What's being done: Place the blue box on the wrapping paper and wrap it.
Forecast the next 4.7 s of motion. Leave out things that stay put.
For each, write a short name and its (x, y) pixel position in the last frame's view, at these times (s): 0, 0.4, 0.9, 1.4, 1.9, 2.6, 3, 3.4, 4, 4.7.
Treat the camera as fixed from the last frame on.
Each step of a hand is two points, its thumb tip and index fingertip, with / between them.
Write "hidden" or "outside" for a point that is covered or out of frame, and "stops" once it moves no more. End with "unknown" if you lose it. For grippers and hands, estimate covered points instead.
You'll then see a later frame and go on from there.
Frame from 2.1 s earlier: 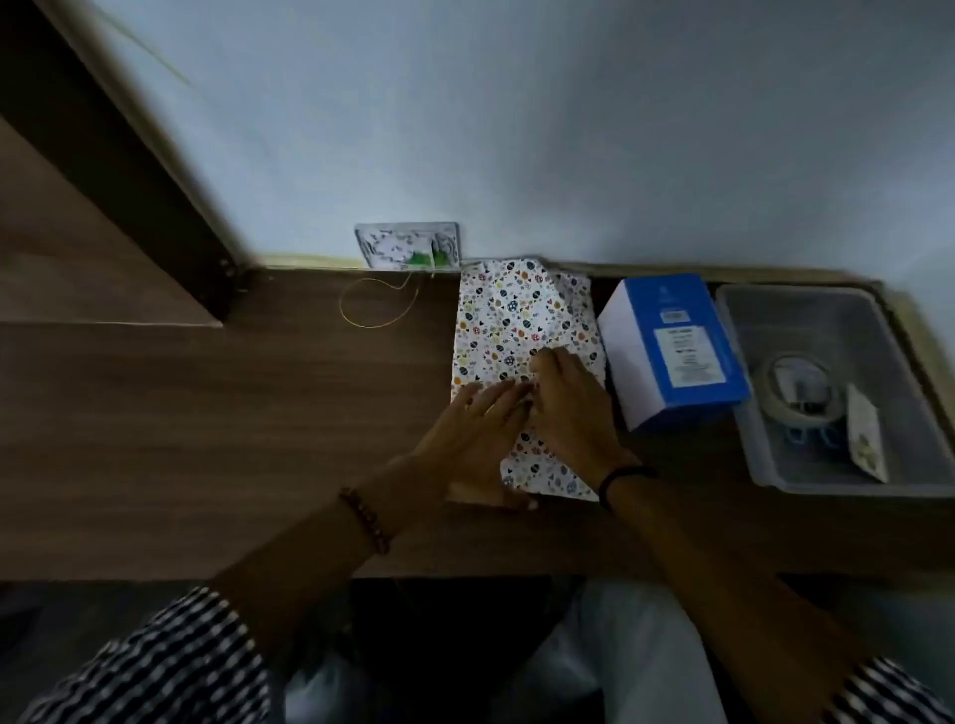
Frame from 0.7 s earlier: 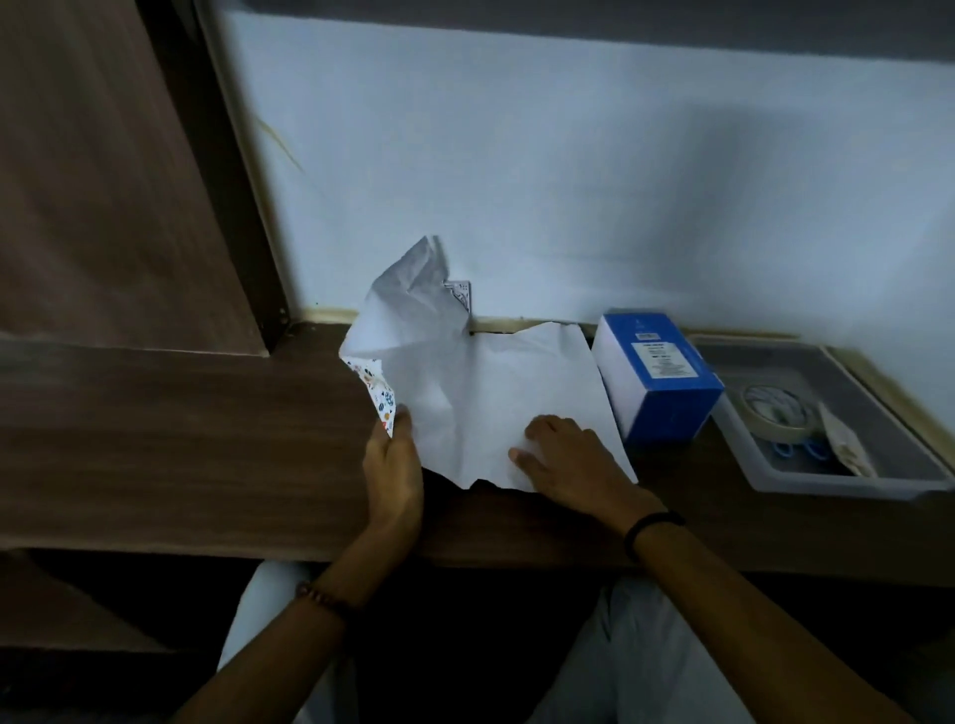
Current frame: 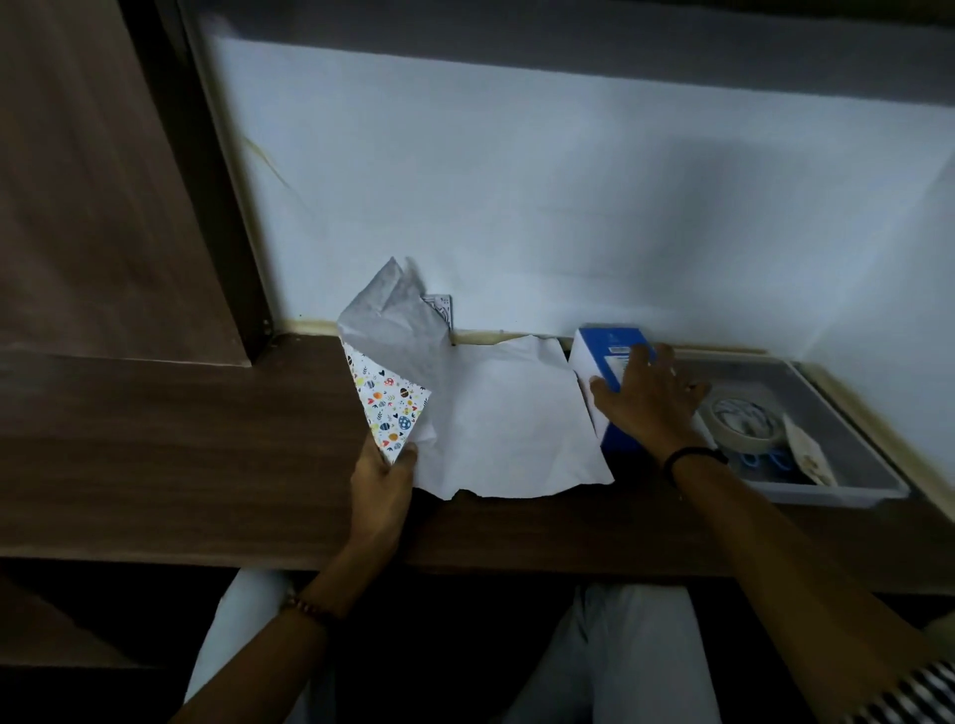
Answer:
patterned wrapping paper: (477, 413) (488, 414) (494, 406) (507, 418) (475, 431) (466, 444) (454, 436) (450, 434) (496, 435) (501, 432)
blue box: (612, 381) (625, 365) (614, 303) (593, 269) (505, 372) (490, 386) (485, 390) (488, 391) (505, 388) (505, 388)
left hand: (410, 443)/(395, 422) (419, 455)/(407, 436) (440, 459)/(429, 448) (451, 466)/(437, 452) (462, 472)/(442, 451) (460, 473)/(435, 450) (441, 459)/(413, 449) (402, 422)/(401, 411) (503, 431)/(474, 373) (491, 362)/(480, 333)
right hand: (591, 382)/(635, 351) (604, 363)/(660, 333) (592, 319)/(649, 274) (567, 313)/(615, 259) (482, 365)/(527, 339) (455, 416)/(504, 357) (450, 413)/(499, 362) (485, 391)/(499, 368) (497, 389)/(498, 367) (505, 384)/(502, 372)

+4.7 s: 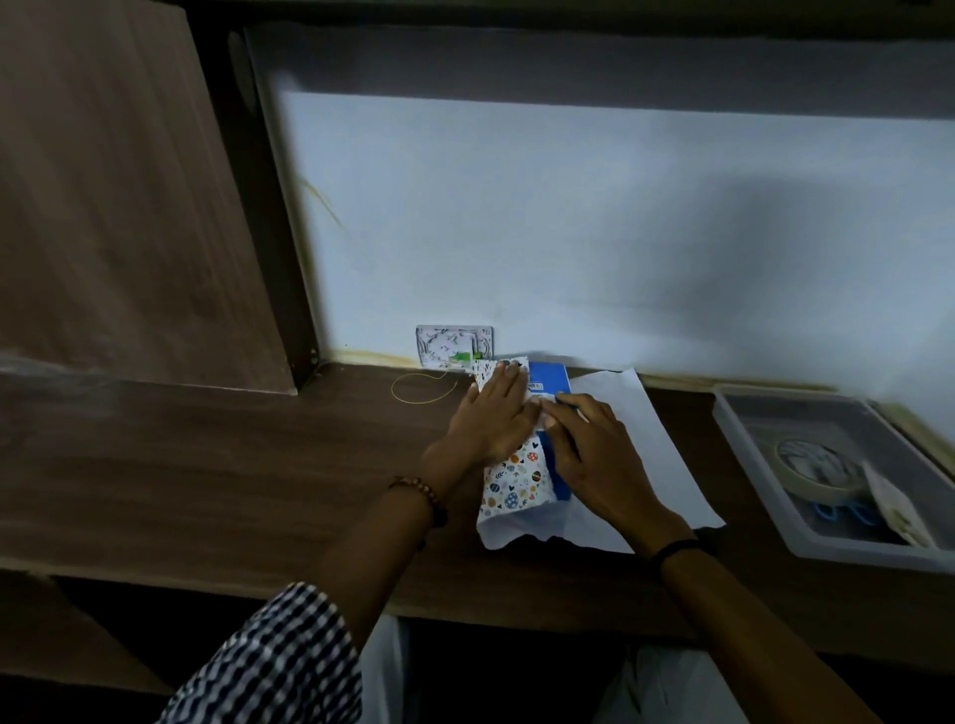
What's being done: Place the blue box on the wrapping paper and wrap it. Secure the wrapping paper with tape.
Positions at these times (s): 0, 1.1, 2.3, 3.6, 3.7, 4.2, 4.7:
patterned wrapping paper: (545, 470) (563, 479) (549, 460) (591, 475) (592, 477) (592, 472) (605, 504)
roll of clear tape: (816, 469) (816, 469) (816, 469) (816, 469) (811, 464) (786, 443) (749, 392)
left hand: (534, 397)/(522, 366) (539, 398)/(526, 366) (531, 390)/(526, 361) (610, 403)/(621, 382) (610, 404)/(621, 383) (612, 407)/(624, 393) (669, 391)/(669, 357)
right hand: (550, 420)/(546, 407) (612, 396)/(624, 409) (560, 404)/(557, 374) (744, 428)/(740, 411) (784, 453)/(789, 435) (782, 453)/(794, 444) (756, 369)/(772, 353)

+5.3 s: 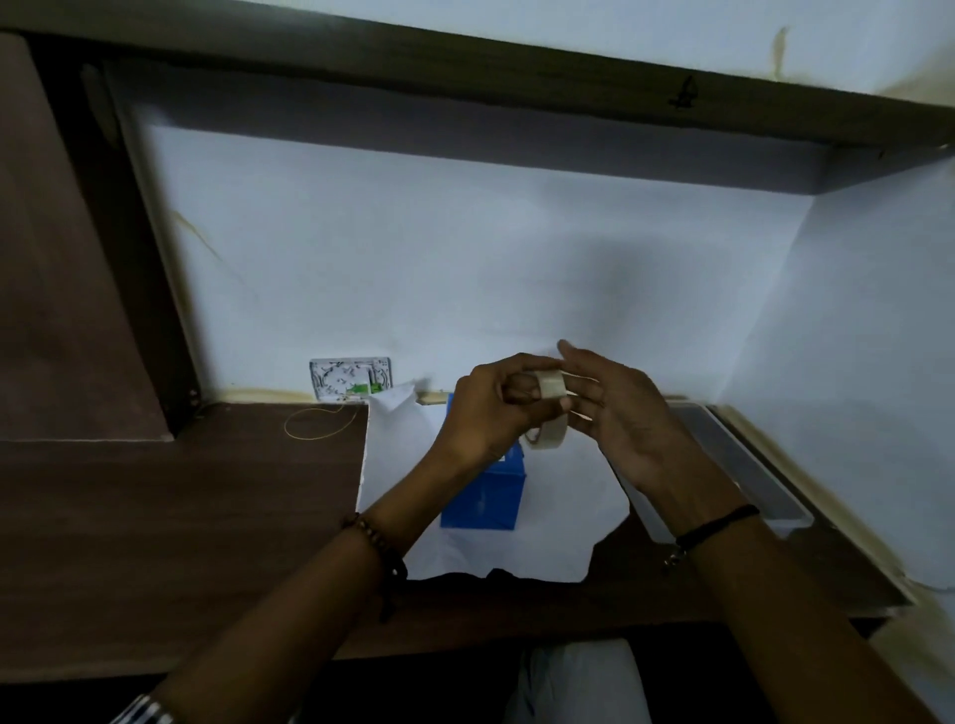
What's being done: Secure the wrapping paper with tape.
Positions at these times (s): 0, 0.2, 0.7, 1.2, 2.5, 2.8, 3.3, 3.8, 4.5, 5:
roll of clear tape: (546, 411) (542, 416) (540, 428) (538, 426) (572, 428) (562, 434) (569, 450) (574, 455) (568, 453) (566, 434)
small blue-handled scissors: (690, 496) (690, 496) (690, 496) (690, 496) (690, 496) (690, 496) (682, 487) (677, 493) (672, 502) (651, 407)
left hand: (564, 397)/(555, 360) (551, 388)/(548, 368) (541, 371)/(536, 370) (542, 355)/(534, 363) (565, 339)/(555, 346) (586, 351)/(574, 353) (595, 371)/(584, 372) (596, 379)/(585, 379) (592, 373)/(584, 380) (586, 350)/(580, 360)
right hand: (562, 350)/(550, 363) (581, 339)/(555, 367) (579, 351)/(556, 378) (540, 392)/(555, 378) (576, 396)/(582, 387) (659, 396)/(654, 398) (681, 488)/(694, 481) (686, 493)/(688, 483) (667, 502)/(682, 496) (660, 420)/(647, 397)

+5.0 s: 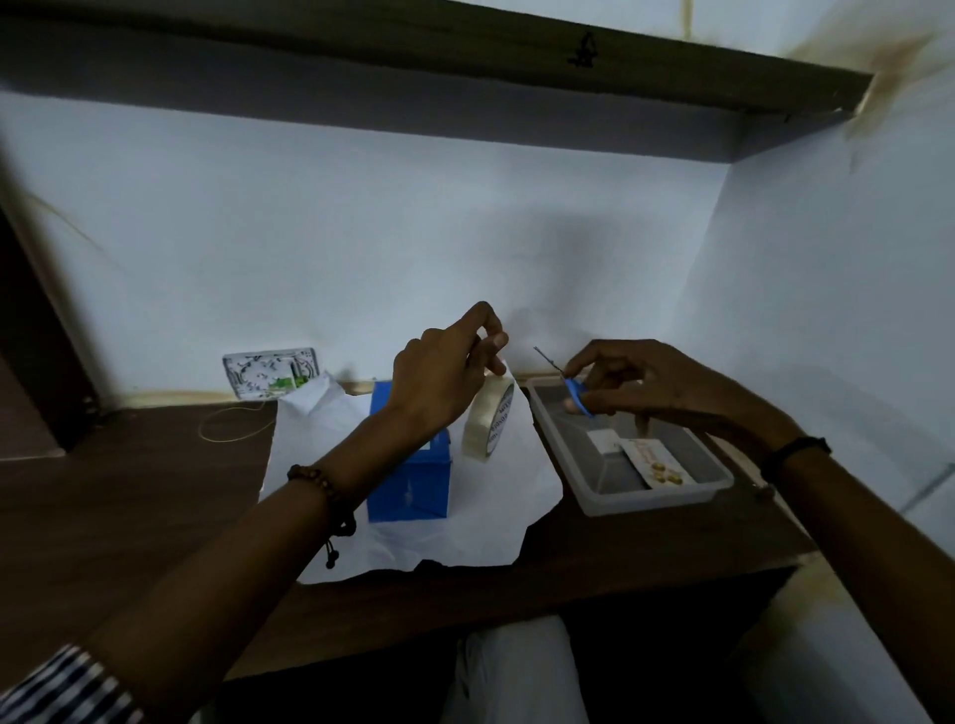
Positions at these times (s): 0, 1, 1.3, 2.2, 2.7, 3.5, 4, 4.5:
roll of clear tape: (488, 417) (490, 422) (501, 430) (492, 465) (489, 483) (488, 512) (477, 507) (479, 506)
small blue-handled scissors: (567, 384) (551, 386) (550, 388) (553, 409) (525, 378) (573, 371) (574, 468) (592, 499)
small cut piece of clear tape: hidden hidden hidden hidden hidden (556, 388) (558, 487) (581, 528)
left hand: (500, 329)/(496, 339) (504, 333)/(503, 339) (511, 339)/(508, 346) (496, 367)/(496, 376) (498, 386)/(498, 390) (536, 458)/(527, 380) (505, 477)/(484, 364) (502, 478)/(485, 369)
right hand: (575, 396)/(564, 374) (559, 399)/(548, 375) (560, 399)/(547, 378) (565, 423)/(550, 401) (514, 399)/(523, 371) (558, 386)/(570, 364) (574, 479)/(572, 470) (599, 508)/(593, 503)

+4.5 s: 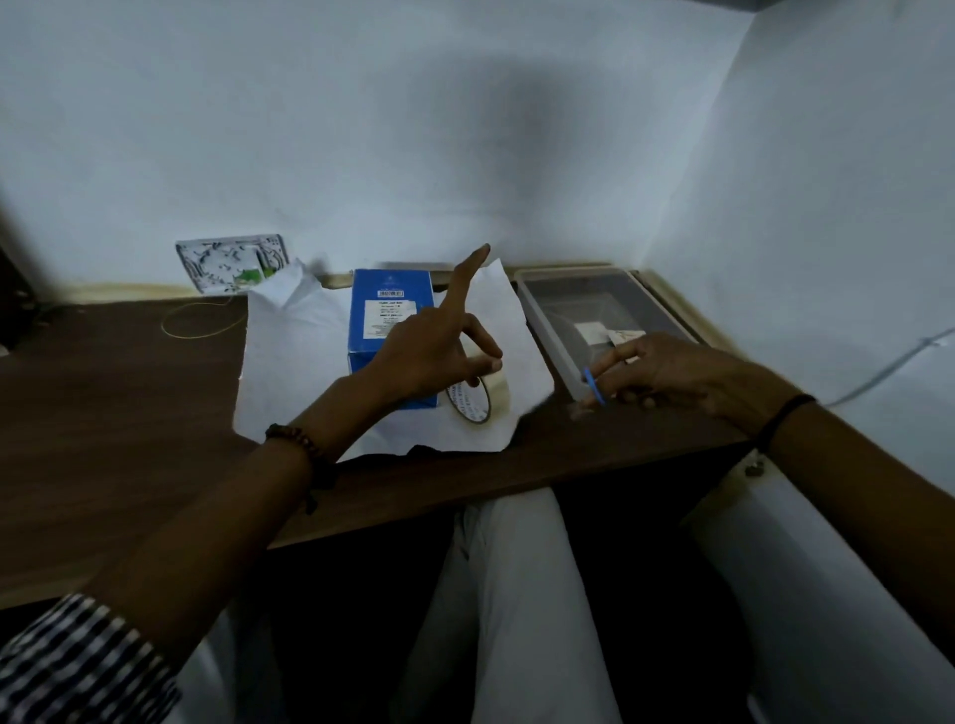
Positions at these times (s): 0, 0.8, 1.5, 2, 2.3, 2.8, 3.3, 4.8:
roll of clear tape: (477, 391) (479, 393) (477, 388) (474, 392) (472, 386) (471, 383) (470, 386) (501, 402)
small blue-handled scissors: (589, 381) (589, 409) (544, 350) (536, 351) (537, 361) (533, 362) (520, 368) (527, 355)
small cut piece of clear tape: (576, 409) (585, 425) (593, 438) stops
left hand: (501, 364)/(481, 249) (503, 363)/(488, 258) (496, 369)/(488, 300) (482, 351)/(482, 340) (471, 346)/(477, 324) (460, 350)/(475, 330) (459, 348)/(476, 323) (483, 345)/(474, 314)
right hand: (594, 390)/(587, 386) (595, 425)/(598, 401) (546, 368)/(549, 348) (534, 370)/(537, 349) (536, 380)/(536, 356) (534, 381)/(532, 358) (517, 396)/(519, 357) (513, 361)/(526, 343)

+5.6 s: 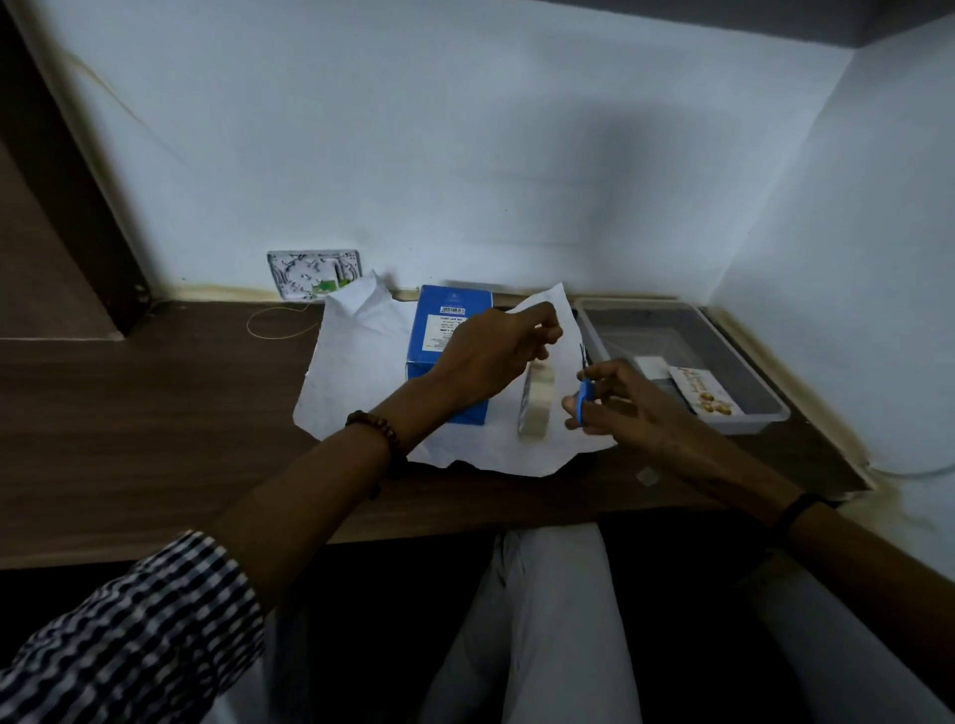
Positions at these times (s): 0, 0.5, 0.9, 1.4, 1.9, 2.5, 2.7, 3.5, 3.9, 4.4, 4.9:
roll of clear tape: (536, 400) (530, 403) (531, 405) (534, 409) (537, 412) (533, 412) (533, 413) (533, 414) (534, 416) (537, 410) (664, 330)
small blue-handled scissors: (582, 391) (583, 386) (582, 377) (588, 370) (591, 371) (589, 368) (587, 370) (652, 380) (646, 403) stops
left hand: (539, 337)/(548, 325) (538, 353)/(550, 333) (542, 348)/(550, 331) (543, 350)/(548, 327) (545, 339)/(544, 330) (549, 343)/(552, 332) (548, 344)/(552, 329) (545, 326)/(543, 323) (544, 326)/(542, 321) (549, 308)/(539, 311) (536, 272)/(537, 268)
right hand: (556, 406)/(573, 375) (582, 410)/(580, 374) (586, 402)/(580, 369) (598, 389)/(588, 368) (599, 387)/(587, 367) (598, 381)/(585, 364) (594, 385)/(580, 366) (663, 390)/(673, 384) (654, 384)/(657, 384) (528, 431)/(535, 417) (668, 358)/(660, 337)

